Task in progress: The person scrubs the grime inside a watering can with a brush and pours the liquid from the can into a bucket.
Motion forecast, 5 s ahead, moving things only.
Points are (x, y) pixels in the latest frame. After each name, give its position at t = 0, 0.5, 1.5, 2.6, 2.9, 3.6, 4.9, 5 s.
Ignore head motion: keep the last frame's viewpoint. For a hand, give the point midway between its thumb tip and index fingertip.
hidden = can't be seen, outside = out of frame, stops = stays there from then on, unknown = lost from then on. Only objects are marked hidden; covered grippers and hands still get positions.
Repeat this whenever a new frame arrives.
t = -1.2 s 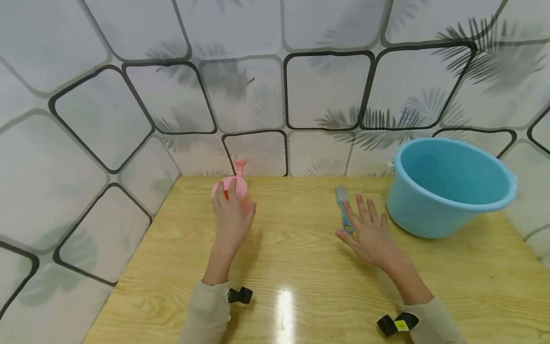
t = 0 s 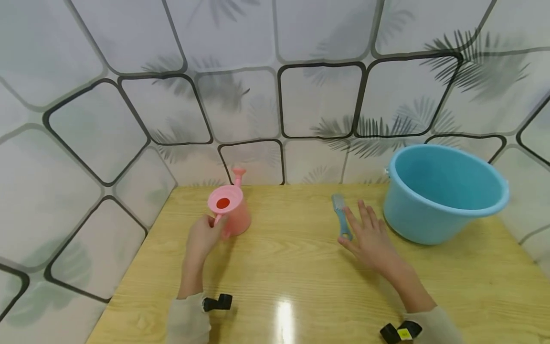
pink watering can: (230, 209) (229, 207) (223, 212) (222, 209) (221, 205) (227, 200) (255, 200) (257, 199)
left hand: (222, 222) (224, 224) (226, 219) (227, 215) (229, 213) (236, 210) (257, 219) (259, 220)
right hand: (342, 222) (341, 224) (332, 218) (345, 227) (344, 227) (351, 230) (346, 221) (345, 217)

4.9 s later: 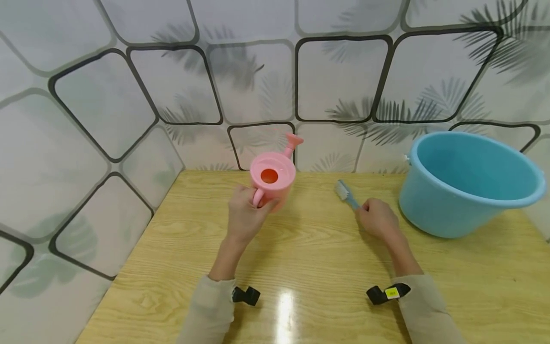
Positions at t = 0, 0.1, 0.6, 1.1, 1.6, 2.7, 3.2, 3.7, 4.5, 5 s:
pink watering can: (272, 179) (275, 179) (287, 183) (291, 184) (296, 188) (316, 201) (314, 200) (318, 201) stops
blue scrub brush: (351, 199) (351, 196) (357, 165) (332, 181) (333, 193) (346, 196) (344, 196) (334, 203) (335, 201) (329, 207)
left hand: (268, 205) (270, 206) (280, 208) (286, 208) (290, 213) (306, 228) (306, 228) (309, 230) (307, 228) (310, 232)
right hand: (360, 211) (359, 208) (364, 180) (350, 193) (350, 196) (357, 194) (356, 194) (345, 211) (354, 207) (337, 210)

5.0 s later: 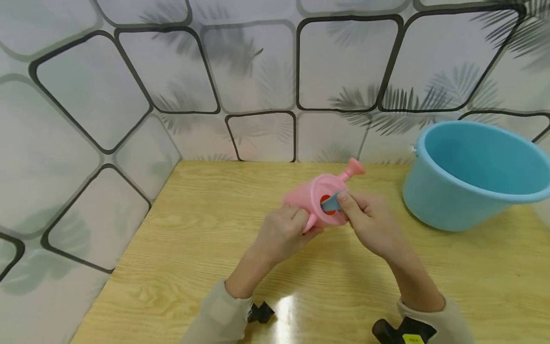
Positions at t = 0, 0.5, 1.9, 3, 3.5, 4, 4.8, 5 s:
blue scrub brush: (331, 204) (343, 198) (330, 197) (331, 200) (337, 199) (335, 204) stops
right hand: (340, 207) (360, 200) (345, 200) (342, 205) (353, 202) (347, 208) (350, 210) (343, 212)

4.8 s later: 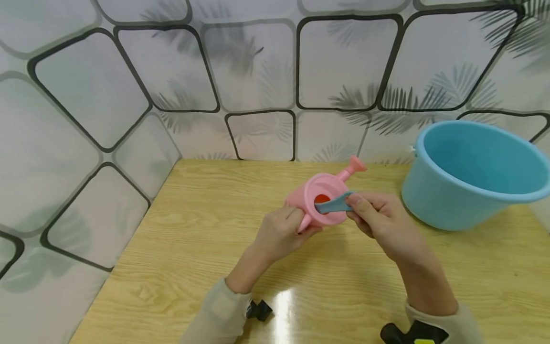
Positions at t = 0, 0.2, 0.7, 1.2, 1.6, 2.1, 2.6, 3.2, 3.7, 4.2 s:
right hand: (349, 209) (342, 211) (347, 209) (345, 212) (337, 212) (355, 207) (335, 209) (350, 204) (331, 209) (321, 205)

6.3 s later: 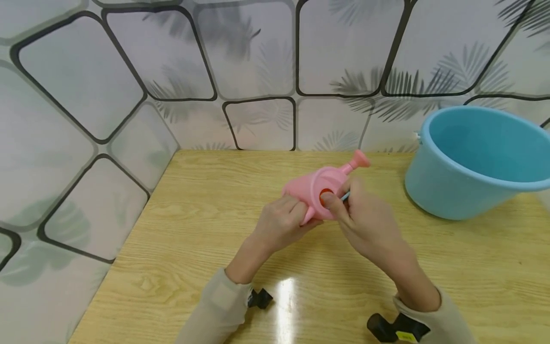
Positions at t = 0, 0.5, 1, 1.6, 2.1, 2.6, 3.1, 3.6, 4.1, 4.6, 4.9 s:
blue scrub brush: (344, 197) (344, 204) (340, 204) (337, 202) (335, 193) (336, 192) (333, 193) (332, 190) stops
right hand: (329, 199) (335, 202) (333, 203) (336, 203) (333, 197) (336, 194) (335, 195) (336, 190) (335, 187) (334, 190) (340, 186)

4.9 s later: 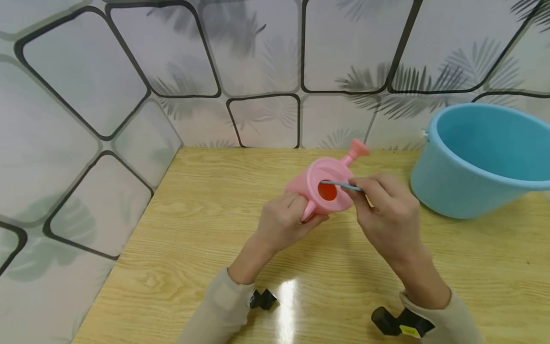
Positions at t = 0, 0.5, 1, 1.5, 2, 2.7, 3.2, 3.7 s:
pink watering can: (321, 185) (323, 188) (334, 196) (339, 203) (334, 196) (326, 188) (321, 184) (318, 184)
blue scrub brush: (339, 184) (338, 186) (342, 194) (342, 200) (343, 194) (342, 191) stops
left hand: (314, 217) (314, 219) (320, 226) (323, 232) (319, 226) (319, 219) (314, 214) (312, 212)
right hand: (347, 184) (347, 185) (350, 187) (349, 191) (351, 188) (343, 195) (340, 196) (346, 197)

